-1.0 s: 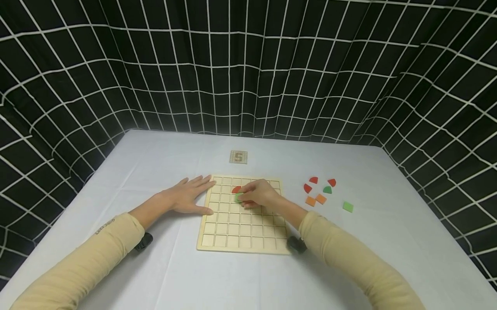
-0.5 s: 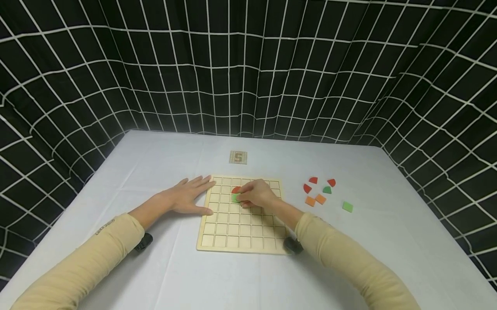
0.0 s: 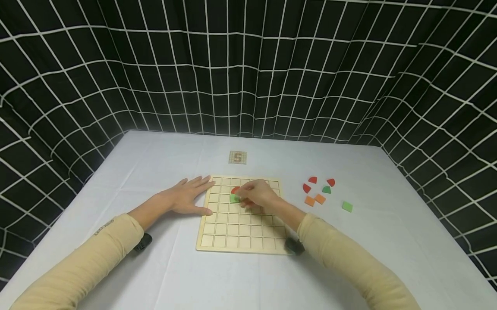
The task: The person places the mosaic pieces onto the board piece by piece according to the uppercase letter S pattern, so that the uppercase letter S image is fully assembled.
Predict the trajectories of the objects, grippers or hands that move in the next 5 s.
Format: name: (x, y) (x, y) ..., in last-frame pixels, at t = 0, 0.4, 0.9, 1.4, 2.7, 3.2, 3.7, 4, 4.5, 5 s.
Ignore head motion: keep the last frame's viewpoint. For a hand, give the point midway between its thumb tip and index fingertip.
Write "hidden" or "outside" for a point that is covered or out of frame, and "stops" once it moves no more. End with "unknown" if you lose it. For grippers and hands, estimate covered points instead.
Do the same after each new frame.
red quarter-circle tile: (307, 189) (307, 189) (307, 189) (307, 189) (306, 189) (305, 186) (304, 187) (303, 184) (291, 185) (274, 193)
right hand: (241, 194) (254, 181) (282, 167) (309, 162) (310, 184) (307, 187) (306, 187) (306, 186) (294, 187) (277, 194)

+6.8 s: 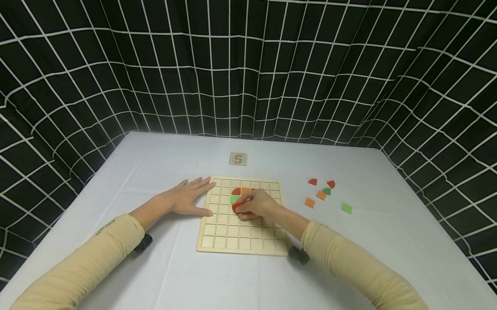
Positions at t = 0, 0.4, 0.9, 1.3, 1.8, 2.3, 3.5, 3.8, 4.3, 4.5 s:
right hand: (240, 208) (240, 208) (241, 208) (242, 207) (252, 198) (265, 189) (261, 188) (282, 175) (313, 171) (318, 174)

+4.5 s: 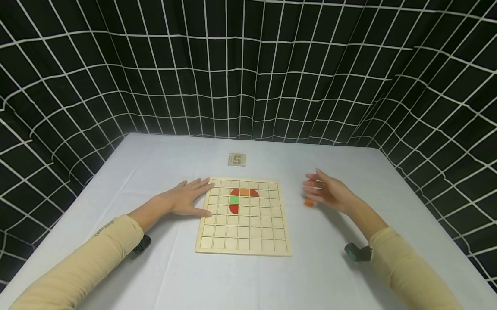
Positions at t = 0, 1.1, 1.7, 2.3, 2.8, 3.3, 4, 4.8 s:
orange square tile: (309, 202) (308, 202) (308, 202) (304, 196) (288, 198) (271, 202) (254, 207) (247, 210)
right hand: (316, 173) (311, 200) (310, 202) (305, 194) (290, 197) (272, 201) (255, 206) (251, 208)

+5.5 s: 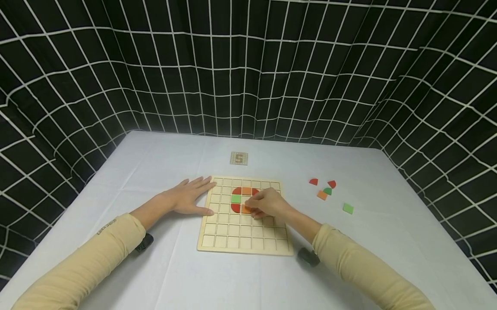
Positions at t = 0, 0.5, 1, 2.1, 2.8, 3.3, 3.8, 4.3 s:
right hand: (251, 206) (261, 193) (287, 177) (335, 168) (336, 180) (332, 191) (327, 194) (326, 189)

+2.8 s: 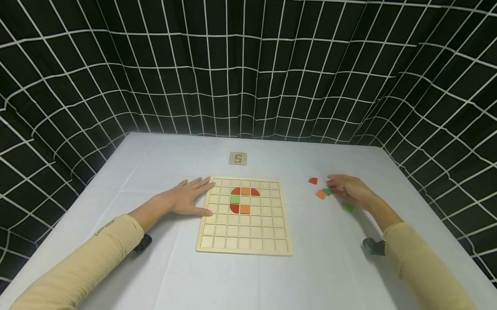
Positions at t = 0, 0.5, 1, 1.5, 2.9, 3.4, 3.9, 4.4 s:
dark green quarter-circle tile: (327, 191) (326, 194) (326, 192) (324, 193) (277, 203) (266, 208) (258, 208) (256, 209)
right hand: (335, 178) (332, 190) (327, 193) (326, 188) (279, 200) (267, 204) (260, 206) (258, 205)

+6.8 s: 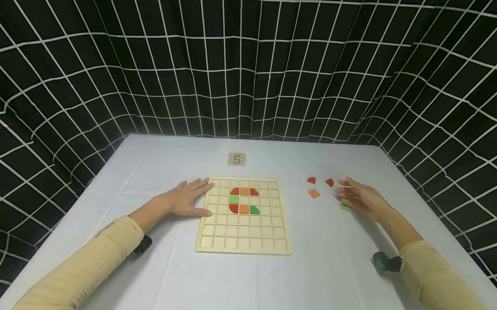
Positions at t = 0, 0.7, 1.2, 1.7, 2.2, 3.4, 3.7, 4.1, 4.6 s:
light green square tile: (346, 207) (346, 207) (345, 205) (346, 203) (337, 197) (293, 207) (284, 210) (272, 214) (262, 217)
right hand: (348, 181) (350, 193) (347, 203) (349, 202) (342, 194) (296, 207) (287, 210) (275, 213) (264, 216)

